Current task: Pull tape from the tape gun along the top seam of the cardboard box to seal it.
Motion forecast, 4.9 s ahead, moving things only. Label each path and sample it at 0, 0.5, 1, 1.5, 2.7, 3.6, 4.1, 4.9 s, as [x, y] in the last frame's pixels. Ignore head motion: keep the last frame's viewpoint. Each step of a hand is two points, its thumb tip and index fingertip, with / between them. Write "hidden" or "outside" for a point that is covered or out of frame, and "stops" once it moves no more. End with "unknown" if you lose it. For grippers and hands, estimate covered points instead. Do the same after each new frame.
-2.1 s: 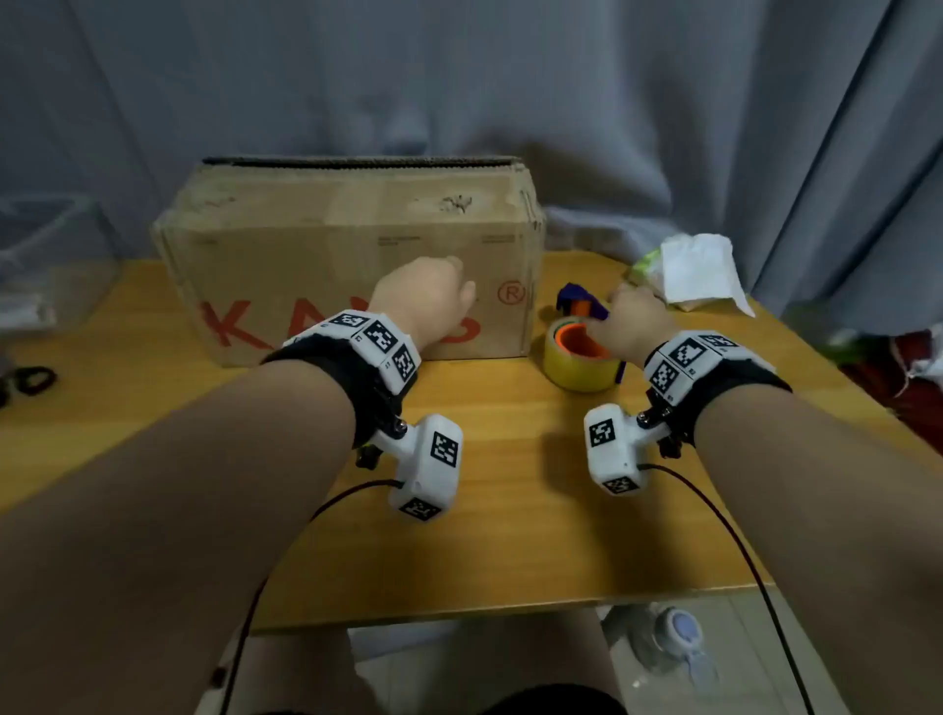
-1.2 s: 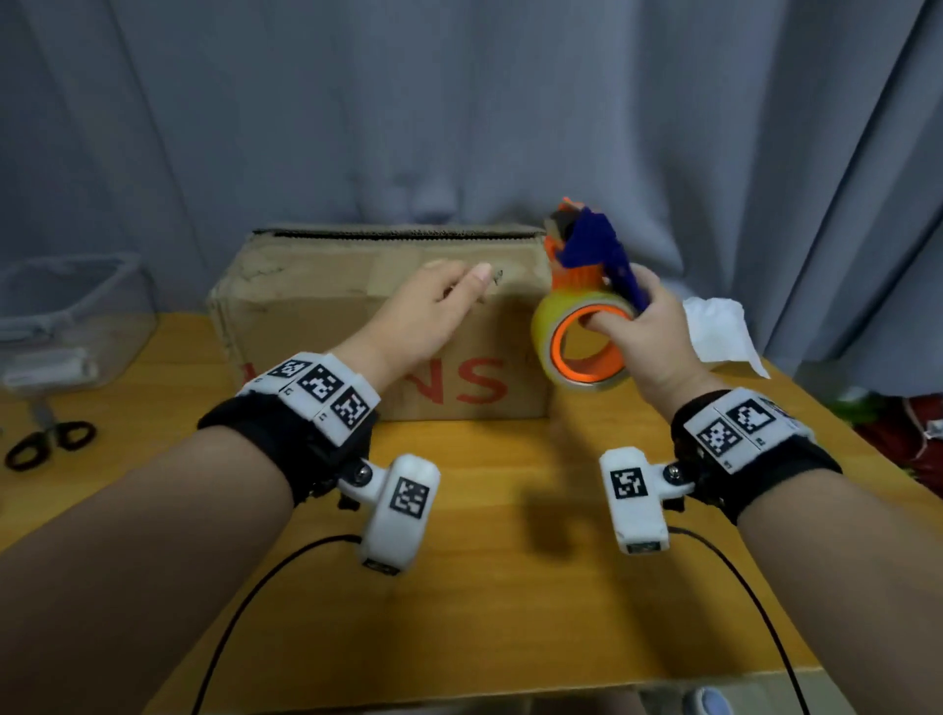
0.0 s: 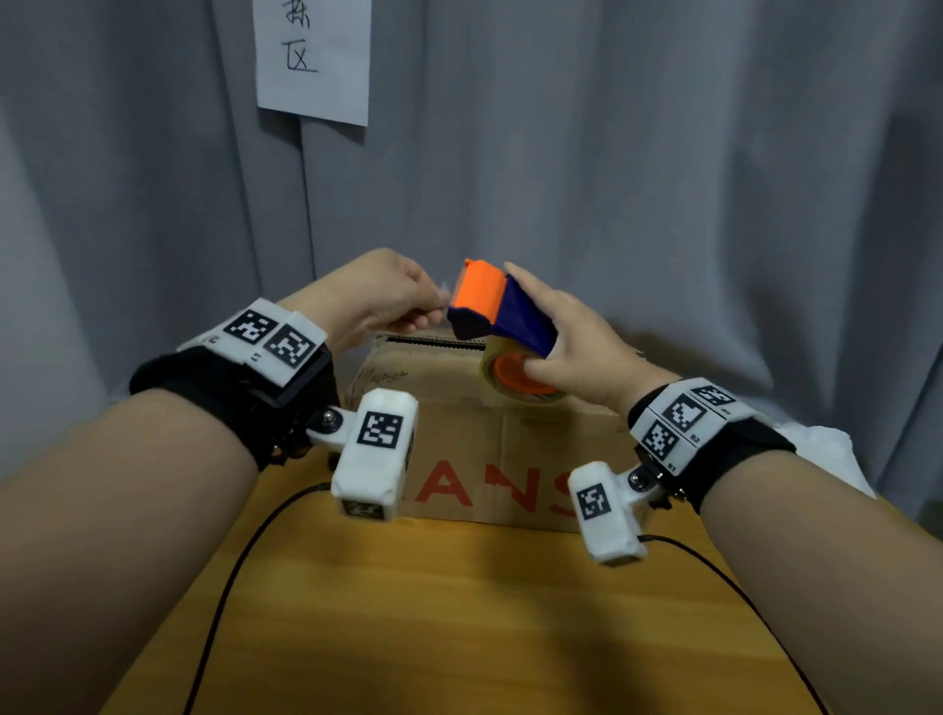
blue and orange tape gun: [510, 327] [490, 317] [446, 290] [461, 316] [474, 361] [460, 368] stops
left hand: [448, 296]/[445, 305] [369, 293]/[369, 303] [379, 298]/[356, 288] [403, 357]/[378, 333] [389, 371]/[374, 394] [374, 403]/[354, 422] [401, 401]/[354, 445] [446, 417]/[432, 382]
right hand: [521, 356]/[511, 259] [498, 342]/[475, 266] [463, 299]/[446, 247] [464, 317]/[445, 285] [472, 350]/[432, 322] [461, 340]/[411, 335] [464, 347]/[407, 337] [464, 344]/[409, 327]

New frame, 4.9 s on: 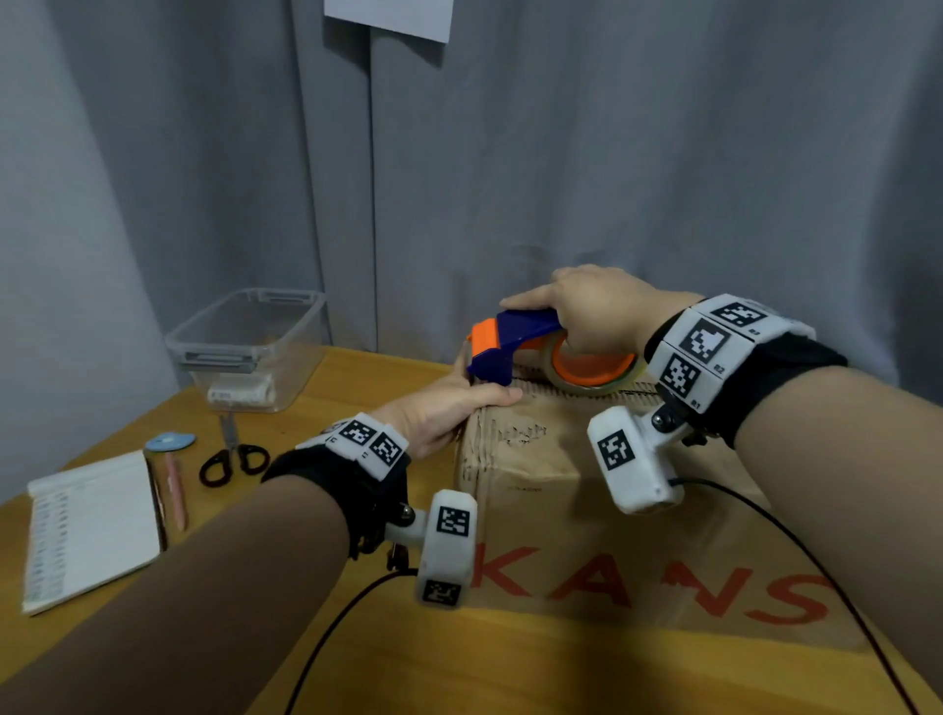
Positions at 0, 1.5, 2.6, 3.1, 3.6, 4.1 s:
blue and orange tape gun: [550, 345] [673, 360] [775, 391] [771, 387] [762, 377] [657, 358]
cardboard box with red KANS lettering: [641, 504] [641, 504] [641, 504] [641, 504] [640, 487] [551, 479]
left hand: [529, 401]/[508, 357] [540, 380]/[531, 345] [573, 395]/[544, 359] [656, 432]/[595, 326] [558, 405]/[487, 410] [475, 376]/[416, 382]
right hand: [555, 316]/[490, 291] [664, 362]/[628, 300] [738, 377]/[712, 334] [739, 375]/[718, 326] [737, 370]/[738, 327] [638, 341]/[646, 313]

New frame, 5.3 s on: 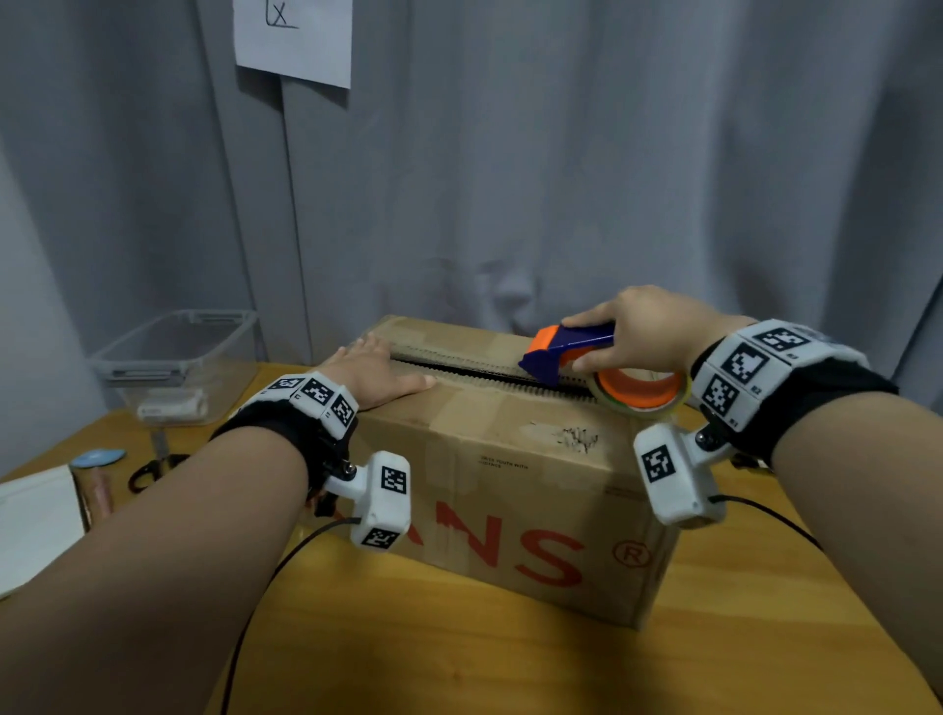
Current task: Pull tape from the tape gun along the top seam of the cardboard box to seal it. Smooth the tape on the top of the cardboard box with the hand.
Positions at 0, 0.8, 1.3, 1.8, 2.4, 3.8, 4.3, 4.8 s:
blue and orange tape gun: [601, 363] [601, 364] [654, 358] [666, 367] [661, 370] [746, 401] [738, 396] [735, 446]
cardboard box with red KANS lettering: [494, 464] [509, 448] stops
left hand: [431, 379]/[388, 342] [530, 397]/[509, 355] [515, 390]/[500, 349] [574, 394]/[537, 339] [595, 400]/[564, 364] [566, 385]/[525, 368] [637, 425]/[632, 366] [622, 421]/[600, 378]
right hand: [568, 360]/[559, 319] [568, 361]/[559, 318] [623, 360]/[605, 310] [638, 367]/[622, 319] [630, 371]/[614, 326] [711, 395]/[697, 349] [713, 391]/[705, 340] [721, 445]/[723, 391]

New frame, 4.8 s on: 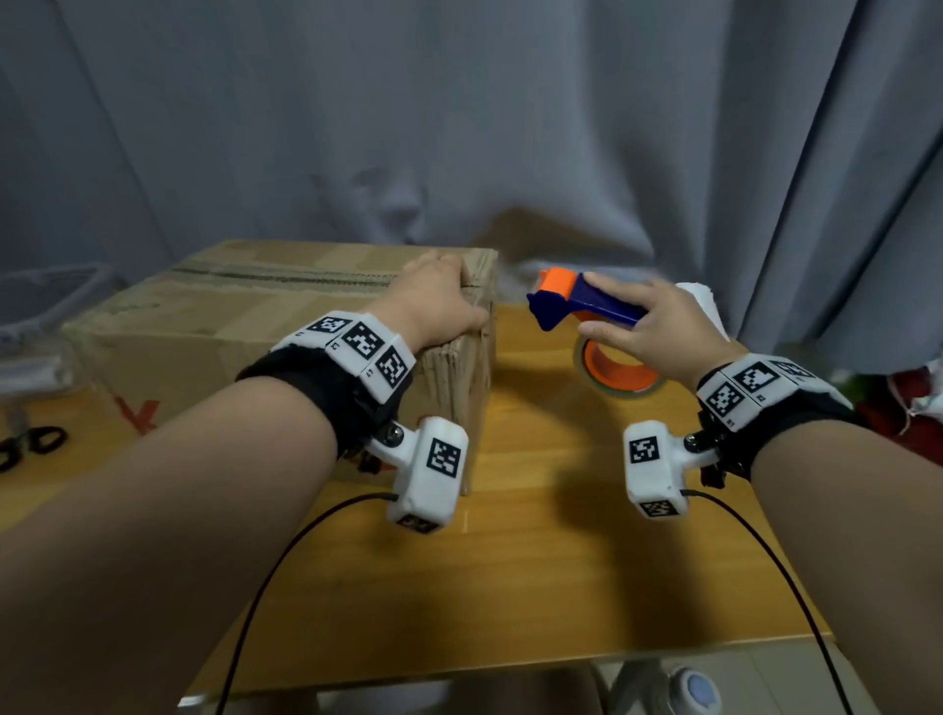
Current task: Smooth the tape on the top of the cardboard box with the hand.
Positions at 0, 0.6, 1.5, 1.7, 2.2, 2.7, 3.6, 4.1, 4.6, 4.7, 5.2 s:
blue and orange tape gun: [597, 324] [631, 369] [569, 491] [557, 472] [544, 465] [513, 475] [584, 438] [556, 454] stops
cardboard box with red KANS lettering: [295, 354] [300, 358] [287, 396] [292, 383] [302, 375] [322, 369] [323, 357] [326, 358] [326, 345] stops
left hand: [485, 316]/[465, 276] [483, 318]/[467, 282] [431, 364]/[441, 345] [456, 349]/[460, 345] [452, 341]/[466, 329] [426, 359]/[433, 359] [436, 346]/[440, 352] [441, 345]/[439, 350] [437, 282]/[417, 295] [435, 290]/[429, 287] [446, 311]/[428, 278]
right hand: [581, 326]/[584, 272] [608, 373]/[605, 316] [544, 423]/[549, 355] [528, 412]/[529, 359] [512, 410]/[520, 388] [489, 416]/[512, 408] [600, 380]/[597, 421] [495, 309]/[497, 357] [473, 350]/[484, 377] [467, 351]/[479, 380] [452, 366]/[485, 360]

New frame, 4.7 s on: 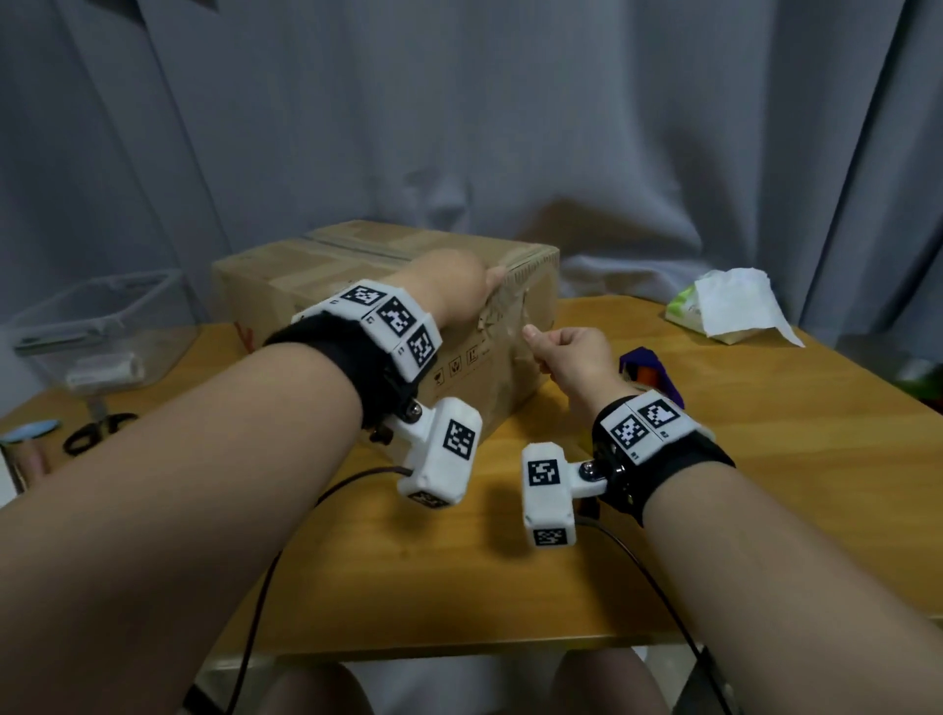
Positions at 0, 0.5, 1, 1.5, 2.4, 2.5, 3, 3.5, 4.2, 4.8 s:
cardboard box with red KANS lettering: [386, 324] [386, 324] [386, 324] [399, 329] [387, 331] [387, 331] [408, 335] [430, 337] stops
left hand: [493, 265]/[485, 266] [504, 286]/[485, 257] [521, 302]/[497, 264] [477, 279]/[489, 265] [417, 323]/[443, 267] [447, 331]/[454, 259] [472, 260]/[478, 252] [363, 258]/[367, 252] [276, 266]/[275, 262] [316, 260]/[295, 251]
right hand: [524, 328]/[539, 355] [508, 346]/[540, 341] [579, 321]/[589, 295] [490, 268]/[489, 265] [484, 268]/[501, 252] [507, 261]/[516, 255] [511, 247]/[530, 259] [384, 248]/[395, 246] [369, 270]/[369, 257] [508, 257]/[531, 241]

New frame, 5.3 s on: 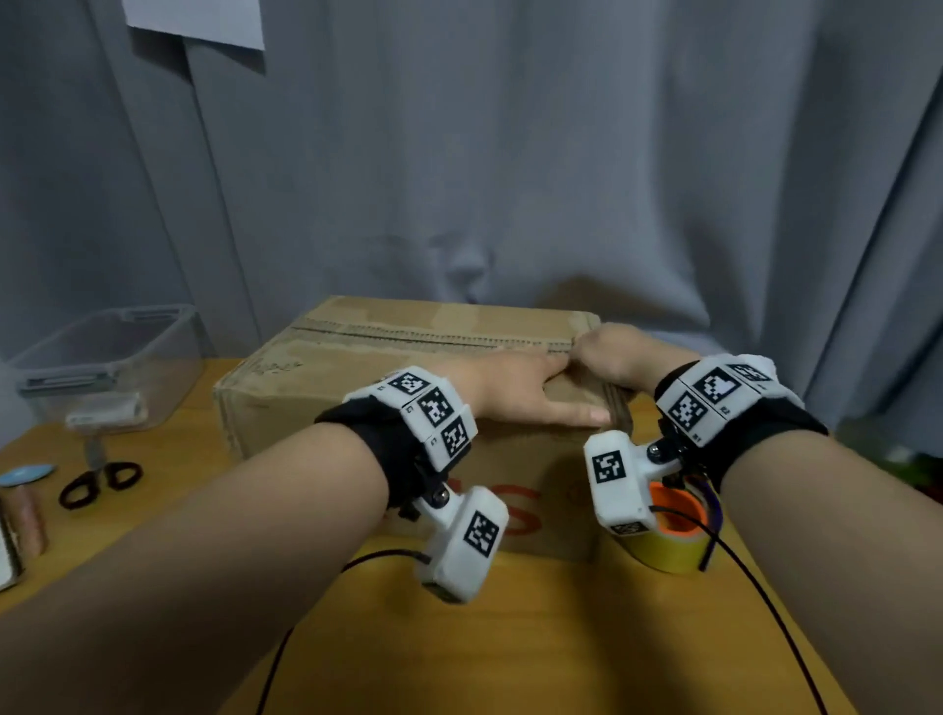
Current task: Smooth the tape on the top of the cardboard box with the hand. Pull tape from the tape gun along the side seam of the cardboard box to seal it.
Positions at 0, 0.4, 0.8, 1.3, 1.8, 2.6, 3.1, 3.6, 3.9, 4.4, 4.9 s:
blue and orange tape gun: [678, 516] [678, 516] [678, 516] [678, 516] [671, 518] [655, 275] [500, 304] [444, 325] [428, 362] [530, 410] [535, 410]
cardboard box with red KANS lettering: [427, 413] [423, 443] [434, 490] [436, 467] [509, 428] [499, 426] stops
left hand: [618, 416]/[579, 356] [638, 454]/[606, 418] [411, 528]/[482, 447] [453, 490]/[425, 404] [500, 443]/[468, 370] [587, 347]/[541, 291] [447, 323]/[438, 267] [380, 244]/[389, 284] [353, 317]/[354, 333] [323, 384]/[298, 421] [362, 382]/[326, 400]
right hand: [582, 344]/[583, 359] [626, 388]/[599, 376] [526, 470]/[513, 395] [490, 447]/[524, 405] [678, 467]/[712, 418] [679, 286]/[692, 242] [507, 334]/[523, 268] [475, 341]/[485, 268] [491, 331]/[401, 226] [494, 390]/[459, 322] [520, 380]/[511, 323]

